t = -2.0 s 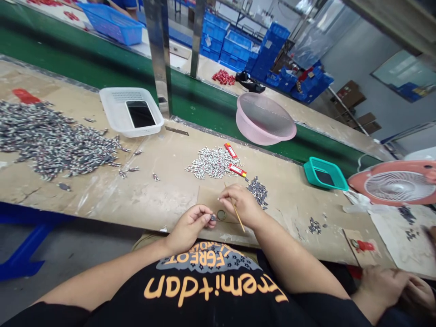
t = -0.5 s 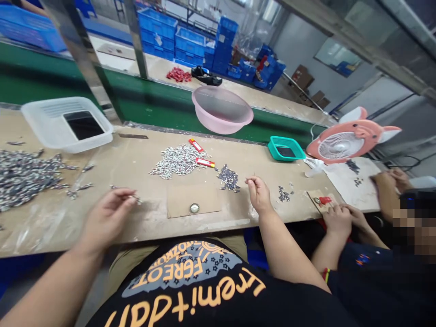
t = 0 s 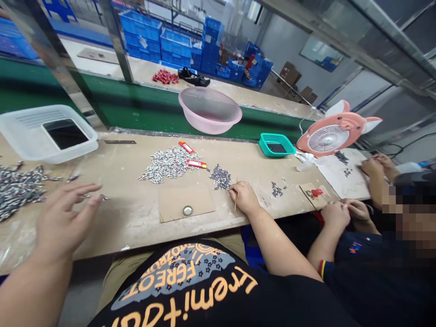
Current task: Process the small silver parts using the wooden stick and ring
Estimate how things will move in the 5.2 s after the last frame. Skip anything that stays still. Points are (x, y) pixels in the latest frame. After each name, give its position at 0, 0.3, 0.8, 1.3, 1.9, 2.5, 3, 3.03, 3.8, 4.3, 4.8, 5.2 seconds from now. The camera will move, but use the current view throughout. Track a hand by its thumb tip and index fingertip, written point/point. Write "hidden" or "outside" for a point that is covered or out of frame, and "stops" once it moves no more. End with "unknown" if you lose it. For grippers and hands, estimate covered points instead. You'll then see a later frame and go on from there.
thin wooden stick: (235, 200) (224, 222) (206, 233) (206, 213) (206, 214) (208, 217) (207, 219) (207, 219) (206, 212) (207, 217) (205, 217) (225, 203)
small gray metal part: hidden (203, 210) (185, 226) (176, 222) (176, 220) (174, 220) (175, 220) stops
left hand: (104, 196)/(103, 190) (181, 224)/(184, 217) (182, 225)/(181, 226) (175, 219)/(173, 222) stops
right hand: (231, 192)/(230, 190) (208, 210)/(207, 209) (191, 222)/(186, 220) (195, 214)/(189, 214) (191, 217)/(184, 221) (191, 220)/(184, 223) (190, 222)/(183, 225) (190, 222)/(183, 225) (192, 213)/(189, 216) (190, 220)/(183, 223) (188, 220)/(182, 224) (214, 192)/(210, 190)

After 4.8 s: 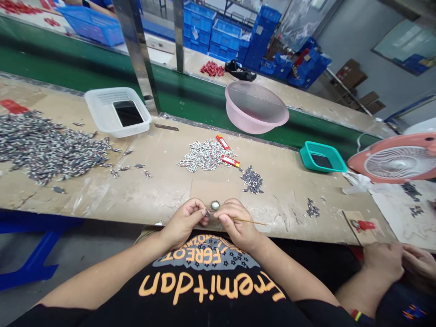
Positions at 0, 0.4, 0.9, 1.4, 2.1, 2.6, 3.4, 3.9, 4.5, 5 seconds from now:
thin wooden stick: (240, 219) (258, 209) (250, 193) (235, 218) (225, 223) (235, 221) (251, 202) (233, 228) (238, 213) (243, 210)
small gray metal part: (207, 213) (207, 215) (208, 213) (206, 210) (206, 212) (202, 216) (147, 172) hidden hidden hidden
small gray metal part: hidden hidden hidden hidden hidden hidden hidden (218, 208) (202, 210) (205, 208)
left hand: (208, 210)/(205, 213) (207, 211)/(204, 213) (207, 211)/(205, 213) (205, 208)/(202, 209) (204, 213)/(202, 212) (201, 212)/(195, 202) (150, 172)/(149, 167) (220, 210)/(216, 205) (201, 208)/(200, 207) (203, 208)/(202, 207)
right hand: (222, 217)/(215, 219) (248, 194)/(244, 192) (245, 183)/(245, 183) (220, 205)/(219, 206) (211, 213)/(212, 214) (220, 210)/(220, 208) (249, 192)/(248, 191) (222, 212)/(218, 212) (229, 209)/(222, 208) (229, 209)/(222, 210)

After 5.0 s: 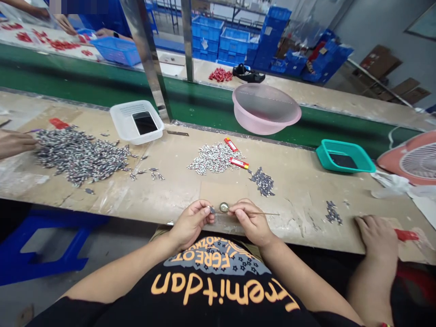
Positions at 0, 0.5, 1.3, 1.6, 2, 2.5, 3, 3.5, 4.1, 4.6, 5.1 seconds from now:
thin wooden stick: (251, 213) (246, 218) (245, 213) (247, 220) (247, 221) (252, 217) (211, 186) (210, 184) (208, 178) (223, 199) (223, 220)
right hand: (236, 210)/(229, 212) (228, 215)/(221, 216) (231, 210)/(227, 212) (230, 217)/(223, 218) (229, 217)/(222, 219) (233, 206)/(224, 205) (205, 176)/(206, 176) (201, 172)/(201, 173) (202, 168)/(202, 170) (208, 185)/(207, 186) (214, 211)/(207, 212)

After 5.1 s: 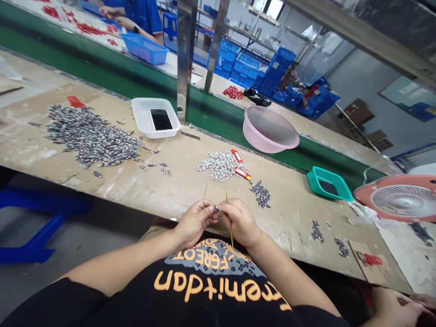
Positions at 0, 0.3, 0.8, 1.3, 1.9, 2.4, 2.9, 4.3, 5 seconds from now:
thin wooden stick: (230, 221) (228, 225) (228, 227) (235, 228) (271, 220) (264, 212) (268, 229) (248, 220) (252, 226)
small gray metal part: (216, 209) (217, 210) (216, 212) (218, 216) (181, 179) hidden hidden hidden hidden
small gray metal part: hidden hidden hidden hidden hidden (260, 203) (254, 211) (220, 216) (220, 215)
left hand: (215, 207)/(213, 208) (216, 210)/(214, 211) (217, 212)/(215, 210) (219, 220)/(218, 215) (184, 179)/(181, 176) (196, 185)/(198, 179) (247, 225)/(245, 218) (219, 214)/(216, 213) (219, 213)/(217, 214)
right hand: (222, 212)/(216, 211) (222, 219)/(215, 218) (223, 225)/(215, 222) (222, 218)/(222, 215) (267, 208)/(265, 204) (262, 205)/(263, 205) (257, 211)/(253, 211) (237, 216)/(231, 217) (239, 220)/(230, 223)

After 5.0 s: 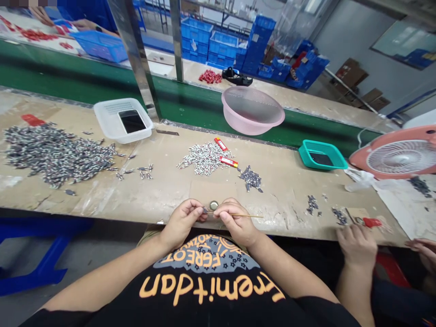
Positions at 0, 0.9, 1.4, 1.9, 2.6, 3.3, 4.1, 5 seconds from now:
thin wooden stick: (236, 215) (238, 216) (238, 218) (219, 194) (200, 180) (202, 181) (207, 216) (211, 217)
small gray metal part: (205, 210) (206, 212) (205, 212) (191, 201) (191, 202) (190, 201) (191, 202) (199, 207)
left hand: (203, 209)/(202, 209) (204, 210)/(203, 212) (204, 210)/(203, 212) (188, 199)/(189, 199) (187, 201)/(189, 201) (186, 199)/(187, 200) (188, 201)/(188, 200) (197, 207)/(195, 203)
right hand: (221, 212)/(214, 216) (223, 214)/(215, 218) (222, 215)/(215, 218) (209, 184)/(208, 184) (197, 169)/(199, 169) (198, 171)/(201, 171) (195, 206)/(193, 206) (202, 212)/(201, 215)

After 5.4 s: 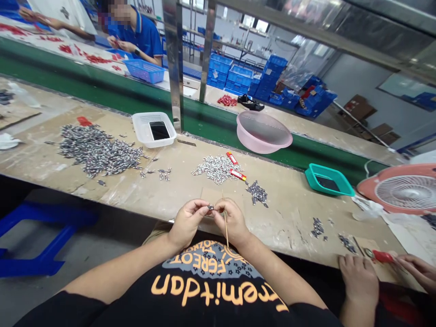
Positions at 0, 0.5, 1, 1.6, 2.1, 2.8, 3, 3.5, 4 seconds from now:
thin wooden stick: (225, 223) (226, 219) (225, 217) (218, 208) (219, 205) (219, 204) (221, 203) (259, 212) (261, 212)
small gray metal part: (211, 208) (210, 209) (211, 212) (210, 212) (212, 212) (212, 210) (214, 211) (176, 184) hidden
left hand: (209, 209)/(209, 206) (207, 210)/(208, 207) (207, 213)/(212, 212) (210, 215)/(211, 208) (210, 212)/(211, 211) (211, 208)/(208, 208) (212, 209)/(209, 209) (177, 185)/(175, 181) (199, 198)/(201, 193)
right hand: (214, 211)/(215, 214) (213, 211)/(215, 211) (211, 216)/(214, 212) (211, 217)/(212, 213) (211, 215)/(213, 210) (216, 211)/(217, 209) (215, 212)/(217, 210) (255, 204)/(256, 203) (258, 204)/(256, 204)

